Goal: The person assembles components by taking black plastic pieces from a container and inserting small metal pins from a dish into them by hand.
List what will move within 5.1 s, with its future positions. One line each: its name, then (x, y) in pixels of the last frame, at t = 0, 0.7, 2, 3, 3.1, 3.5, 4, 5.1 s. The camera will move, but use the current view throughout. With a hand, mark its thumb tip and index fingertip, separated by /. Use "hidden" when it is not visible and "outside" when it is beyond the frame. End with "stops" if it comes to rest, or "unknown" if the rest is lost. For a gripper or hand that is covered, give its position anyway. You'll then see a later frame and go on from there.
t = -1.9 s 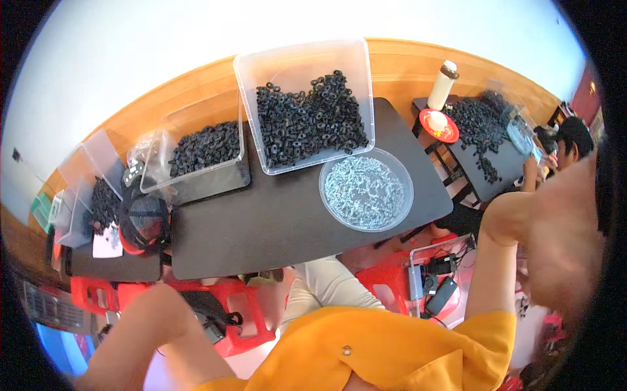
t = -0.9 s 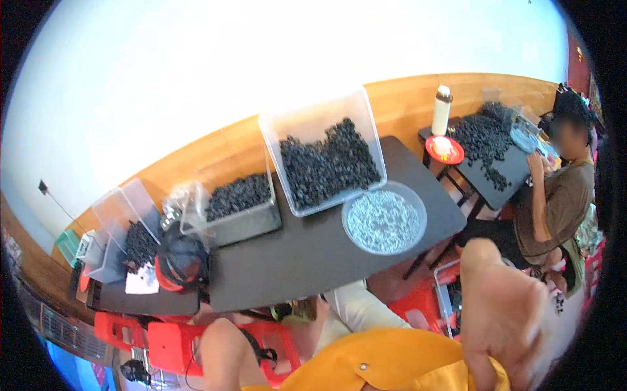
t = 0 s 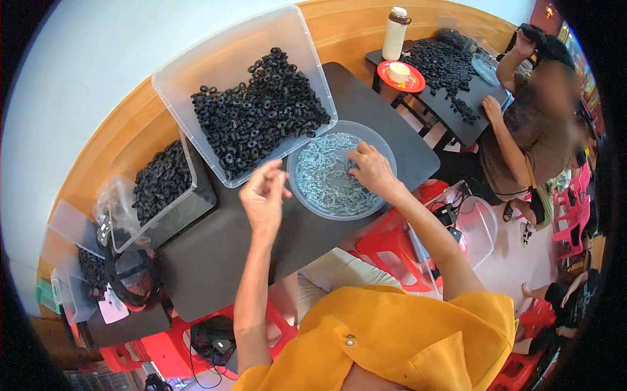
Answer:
small metal pin: hidden hidden hidden hidden hidden (325, 148) (356, 147) (304, 184)
left hand: (279, 172)/(278, 158) (87, 265)/(27, 177) (291, 180)/(295, 174) (285, 184)/(294, 185) (288, 184)/(297, 185) stops
right hand: (352, 169)/(352, 159) (352, 170)/(350, 164) (309, 188)/(310, 181) (344, 159)/(340, 155) (343, 159)/(338, 155) (336, 148)/(332, 149) (366, 149)/(360, 145) (314, 182)/(310, 179)

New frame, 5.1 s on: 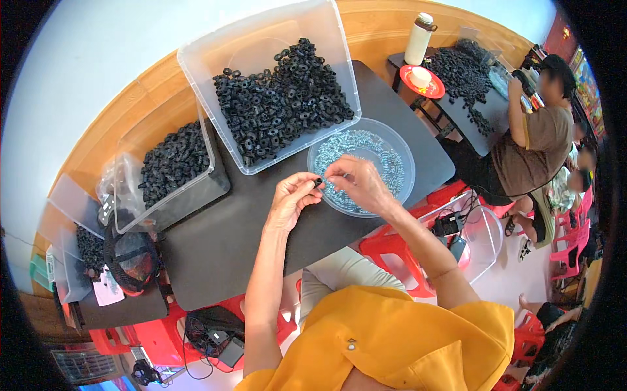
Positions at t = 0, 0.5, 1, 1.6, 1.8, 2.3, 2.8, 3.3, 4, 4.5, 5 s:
black plastic ring piece: (317, 182) (319, 184) (312, 180) (307, 174) (297, 173) stops
left hand: (310, 181)/(316, 177) (313, 182)/(319, 178) (305, 177)/(314, 176) (299, 169)/(308, 170) (289, 168)/(299, 169) stops
right hand: (334, 177)/(331, 174) (328, 180)/(325, 176) (324, 157)/(326, 155) (307, 122)/(304, 118) (312, 119)/(307, 116) (303, 139)/(299, 138) (307, 134)/(301, 130) (302, 114)/(298, 113) (279, 112)/(279, 106) (307, 89)/(304, 85) (295, 99)/(291, 97)

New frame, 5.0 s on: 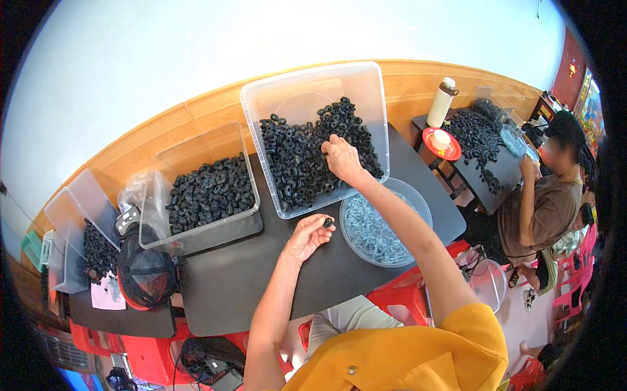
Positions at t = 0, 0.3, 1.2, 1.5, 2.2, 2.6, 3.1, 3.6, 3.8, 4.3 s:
black plastic ring piece: (328, 222) (328, 222) (334, 222) (335, 221) (342, 228) (343, 228) (340, 225) (339, 224) (336, 222) (340, 225)
black plastic ring piece: hidden (331, 152) (351, 213) (349, 221) (346, 225) (345, 226) (343, 222) (341, 221) (338, 219) (342, 223)
left hand: (321, 217)/(330, 219) (321, 217)/(331, 219) (327, 222)/(332, 216) (329, 221)/(334, 217) (338, 226)/(342, 224) (342, 227)/(344, 226) (339, 224)/(339, 220) (337, 224)/(337, 222) (333, 221)/(333, 219) (339, 224)/(339, 221)
right hand: (331, 154)/(328, 151) (331, 157)/(330, 150) (356, 212)/(349, 208) (354, 220)/(347, 217) (349, 226)/(349, 223) (349, 225)/(350, 222) (350, 220)/(350, 215) (349, 220)/(345, 213) (346, 218)/(344, 211) (348, 219)/(347, 217)

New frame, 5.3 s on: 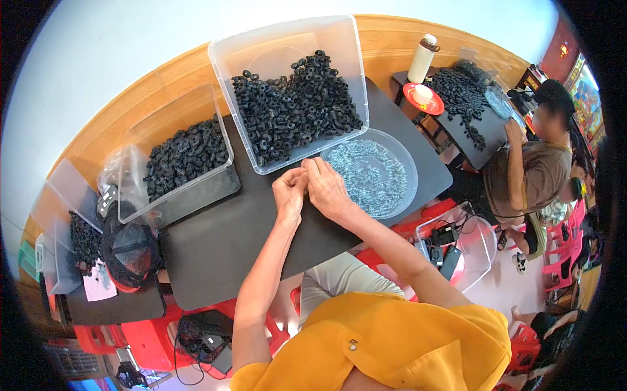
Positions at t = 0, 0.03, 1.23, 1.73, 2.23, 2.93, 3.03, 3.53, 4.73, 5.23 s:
left hand: (308, 173)/(309, 171) (309, 173)/(310, 171) (310, 173)/(312, 173) (312, 176)/(318, 183) (315, 177)/(320, 185) (202, 147)/(197, 140) (176, 151)/(162, 142) (280, 124)/(282, 115) (311, 167)/(318, 166) (312, 172)/(318, 171)
right hand: (312, 180)/(306, 166) (312, 181)/(306, 167) (311, 185)/(318, 173) (317, 184)/(325, 174) (318, 186)/(327, 179) (393, 173)/(392, 168) (384, 175)/(384, 171) (376, 180)/(375, 175) (374, 163)/(373, 165) (387, 163)/(382, 159)

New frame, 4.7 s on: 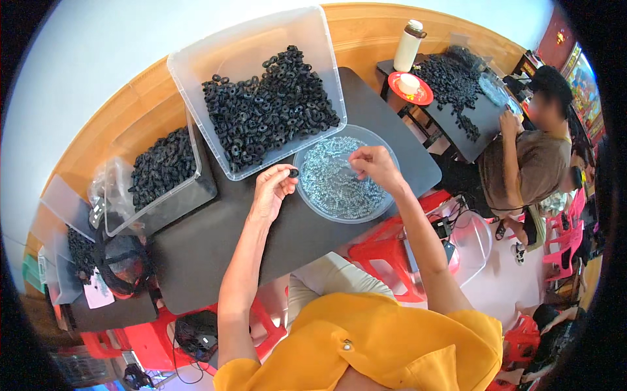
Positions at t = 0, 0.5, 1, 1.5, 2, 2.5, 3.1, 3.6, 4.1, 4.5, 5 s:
right hand: (354, 161)/(353, 163) (369, 160)/(363, 156) (369, 165)/(366, 162) (377, 140)/(377, 136) (376, 167)/(372, 163) (363, 170)/(360, 165) (368, 160)/(366, 158) (362, 167)/(361, 163) (321, 167)/(321, 163) (313, 169)/(315, 166) (314, 166)/(314, 161)

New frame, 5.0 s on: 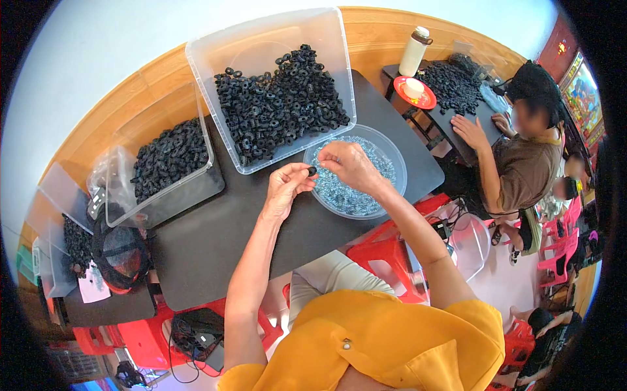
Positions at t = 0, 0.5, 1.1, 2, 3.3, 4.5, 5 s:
black plastic ring piece: (311, 171) (311, 172) (311, 172) (297, 167) (300, 165) (300, 166) (303, 172)
black plastic ring piece: hidden hidden hidden hidden hidden (287, 104) (317, 155)
right hand: (324, 163)/(324, 158) (320, 166)/(320, 163) (319, 170)/(320, 167) (283, 96)/(279, 93) (284, 87)/(280, 83) (292, 103)/(286, 102) (321, 154)/(312, 151)

